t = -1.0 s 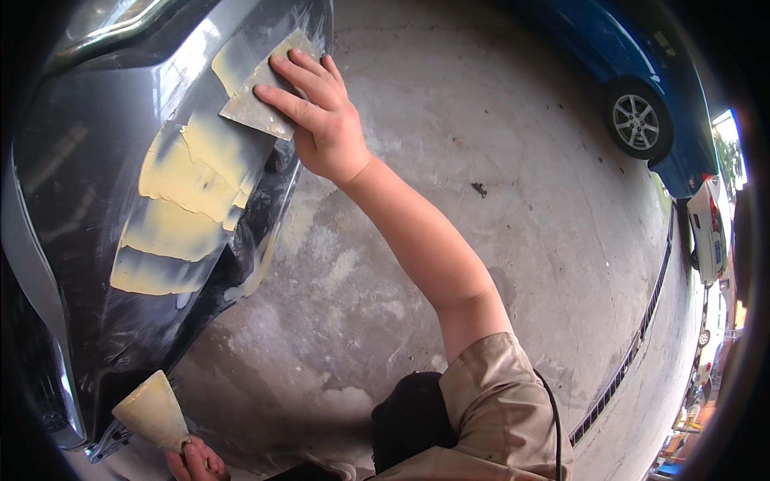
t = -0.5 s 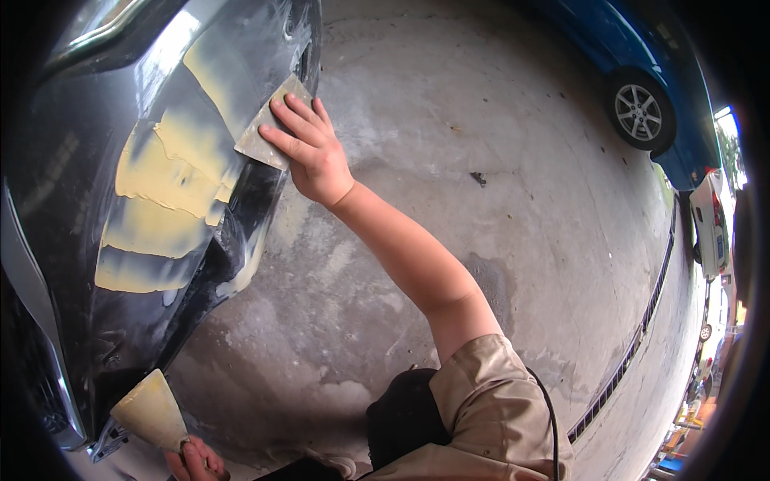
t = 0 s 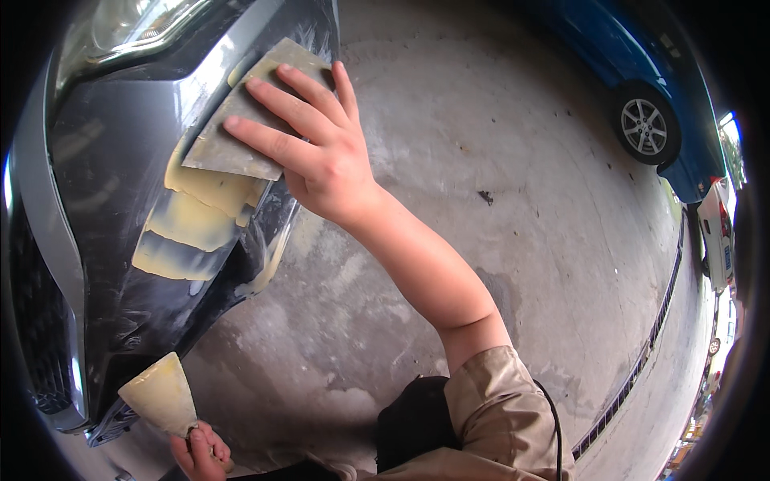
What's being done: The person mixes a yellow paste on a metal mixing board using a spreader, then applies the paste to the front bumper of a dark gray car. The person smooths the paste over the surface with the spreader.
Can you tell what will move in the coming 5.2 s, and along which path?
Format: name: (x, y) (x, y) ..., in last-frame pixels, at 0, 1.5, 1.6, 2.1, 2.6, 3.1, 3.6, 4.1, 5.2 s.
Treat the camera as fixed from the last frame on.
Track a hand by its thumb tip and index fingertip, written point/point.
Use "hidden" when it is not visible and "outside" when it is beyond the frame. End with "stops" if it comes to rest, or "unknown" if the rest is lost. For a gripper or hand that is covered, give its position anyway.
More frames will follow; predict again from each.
flat rectangular metal spreader: (257, 113) (251, 140) (258, 147) (280, 183) (236, 357) (250, 331) (203, 401) (174, 217) (210, 157)
putty knife with yellow paste: (162, 397) (162, 396) (164, 398) (170, 401) (218, 407) (171, 395) (180, 393) (155, 415) (156, 411)
left hand: (194, 427)/(210, 436) (188, 426)/(193, 429) (189, 427)/(194, 430) (197, 431)/(200, 433) (230, 439)/(240, 436) (209, 434)/(209, 426) (213, 434)/(211, 424) (186, 446)/(190, 444) (185, 441)/(188, 438)
right hand: (284, 140)/(235, 129) (266, 166)/(228, 152) (270, 174)/(238, 159) (291, 205)/(264, 193) (266, 363)/(217, 345) (294, 343)/(235, 335) (237, 417)/(179, 400) (208, 248)/(152, 235) (247, 187)/(191, 170)

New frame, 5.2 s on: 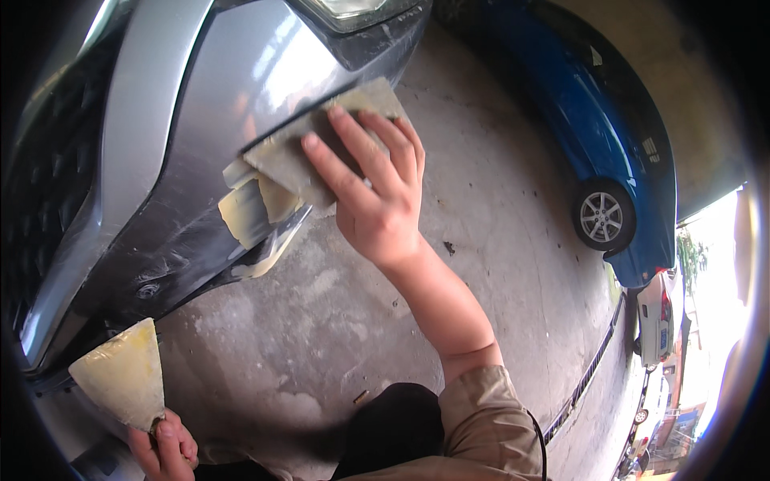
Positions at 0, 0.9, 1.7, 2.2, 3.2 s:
flat rectangular metal spreader: (322, 142) (275, 204) (251, 204) (273, 340) (323, 134)
putty knife with yellow paste: (126, 378) (124, 383) (126, 383) (199, 401) (118, 389)
left hand: (157, 418)/(160, 415) (158, 426)/(163, 424) (161, 428)/(161, 416) (207, 440)/(214, 428) (144, 426)/(153, 424)
right hand: (334, 180)/(309, 145) (276, 246)/(239, 213) (252, 258)/(219, 223) (277, 364)/(248, 334) (337, 173)/(324, 123)

